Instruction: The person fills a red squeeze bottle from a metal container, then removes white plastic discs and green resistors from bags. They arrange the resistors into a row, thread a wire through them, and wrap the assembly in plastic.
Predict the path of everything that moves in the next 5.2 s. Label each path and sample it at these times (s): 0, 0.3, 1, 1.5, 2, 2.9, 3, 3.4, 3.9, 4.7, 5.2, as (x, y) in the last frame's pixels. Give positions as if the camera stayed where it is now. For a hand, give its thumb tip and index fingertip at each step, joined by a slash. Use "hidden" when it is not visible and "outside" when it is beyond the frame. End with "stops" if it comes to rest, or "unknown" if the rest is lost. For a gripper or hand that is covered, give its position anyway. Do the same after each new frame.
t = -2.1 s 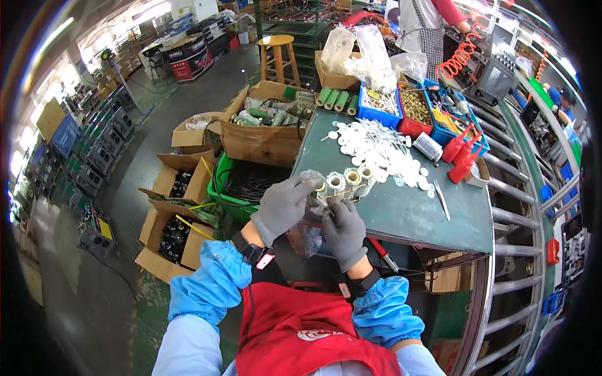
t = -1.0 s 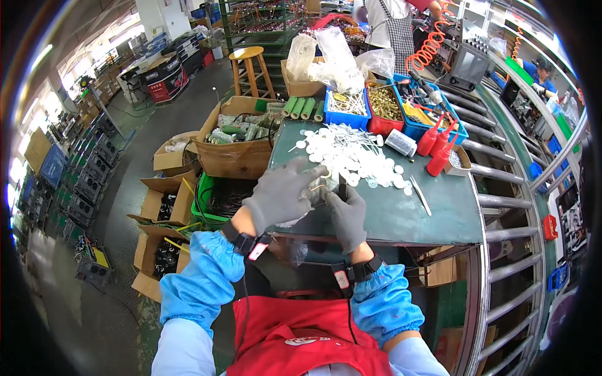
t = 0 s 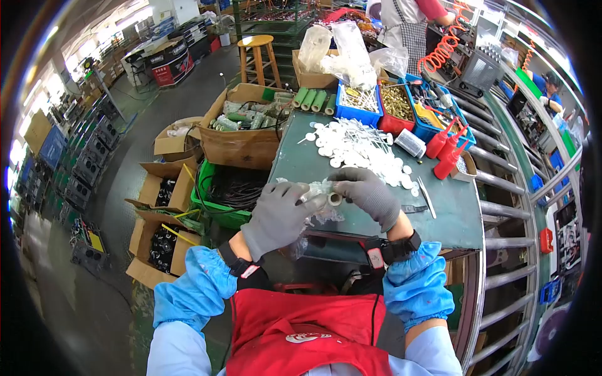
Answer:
green tubular resistor assembly: (318, 197) (321, 184) (320, 179) (318, 184) (305, 181) (305, 179) (306, 179) (307, 181) stops
clear bubble wrap: (325, 209) (327, 202) (319, 192) (307, 245) (310, 214) (312, 211) (312, 211) (304, 238) (276, 258) (311, 226) (313, 225)
left hand: (304, 215)/(321, 195) (305, 195)/(329, 180) (311, 187)/(332, 171) (310, 193)/(326, 156) (312, 167)/(312, 167) (307, 162)/(307, 160) (302, 148)/(301, 146) (283, 186)/(295, 171) (288, 194)/(298, 177) (305, 173)/(300, 170) (295, 158)/(281, 160)
right hand: (339, 187)/(334, 178) (343, 171)/(344, 162) (321, 199)/(325, 196) (322, 237)/(323, 224) (323, 198)/(321, 172) (322, 194)/(319, 175) (323, 194)/(319, 174) (310, 207)/(323, 196) (284, 241)/(286, 234) (317, 197)/(318, 172) (319, 199)/(318, 172)

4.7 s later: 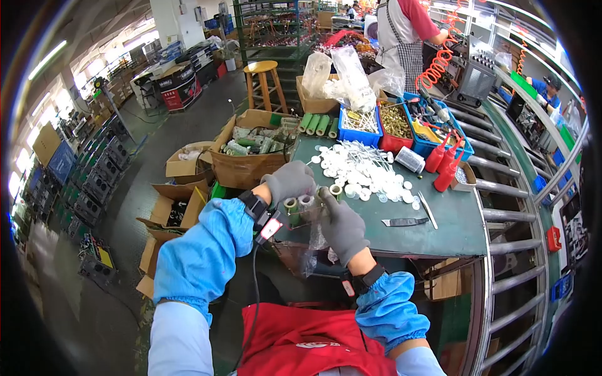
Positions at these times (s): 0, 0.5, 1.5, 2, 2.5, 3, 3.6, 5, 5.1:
clear bubble wrap: (318, 240) (320, 239) (294, 234) (303, 244) (303, 238) (335, 256) (321, 240) stops
left hand: (311, 192)/(307, 190) (301, 178)/(289, 181) (295, 215)/(308, 199) (296, 212)/(307, 196) (296, 212)/(308, 197) (304, 202)/(306, 188) (316, 188)/(313, 184) (310, 171)/(315, 166) (310, 179)/(318, 173)
right hand: (323, 214)/(323, 191) (324, 215)/(323, 191) (303, 217)/(312, 217) (309, 222)/(318, 220) (303, 244)/(306, 237) (345, 241)/(340, 229) (324, 214)/(322, 200) stops

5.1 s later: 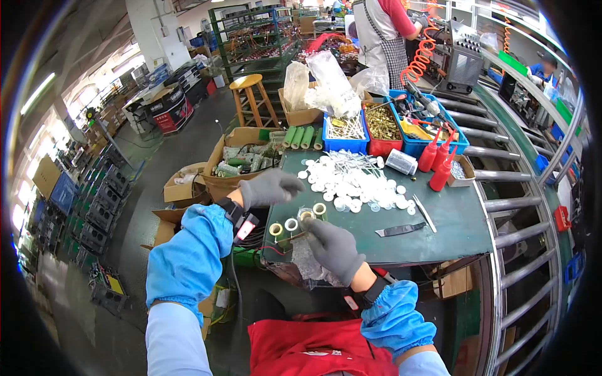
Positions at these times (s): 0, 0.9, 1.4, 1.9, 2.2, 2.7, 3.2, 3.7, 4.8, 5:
clear bubble wrap: (309, 261) (317, 269) (312, 267) (303, 272) (306, 269) (308, 269) (308, 273) (312, 272) (312, 267) (311, 261)
left hand: (293, 199)/(302, 191) (299, 238)/(305, 217) (297, 236)/(306, 219) (300, 234)/(306, 217) (301, 235)/(307, 210) (300, 236)/(303, 213) (302, 239)/(298, 224) (298, 224)/(295, 222) (293, 220)/(303, 215) (294, 209)/(298, 211)
right hand: (310, 234)/(306, 221) (326, 243)/(329, 234) (318, 235)/(322, 232) (302, 248)/(310, 247) (312, 237)/(321, 235) (314, 237)/(322, 235) (312, 239)/(322, 234) (309, 238)/(324, 237) (309, 234)/(320, 233) (306, 230)/(318, 231)

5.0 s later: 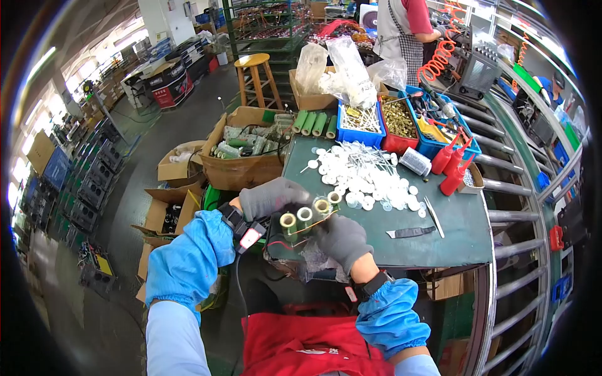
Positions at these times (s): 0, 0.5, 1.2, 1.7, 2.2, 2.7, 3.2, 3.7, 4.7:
left hand: (308, 204)/(310, 206) (308, 204)/(317, 201) (306, 204)/(314, 201) (308, 195)/(315, 187) (306, 202)/(307, 200) (314, 210)/(316, 205) (318, 200)/(324, 193) (310, 238)/(320, 207) (308, 231)/(319, 207)
right hand: (317, 227)/(328, 228) (317, 228)/(328, 226) (316, 228)/(329, 225) (316, 229)/(329, 225) (316, 229)/(329, 225) (317, 228)/(328, 225) (317, 229)/(328, 225) (322, 223)/(329, 219) (322, 253)/(310, 248)

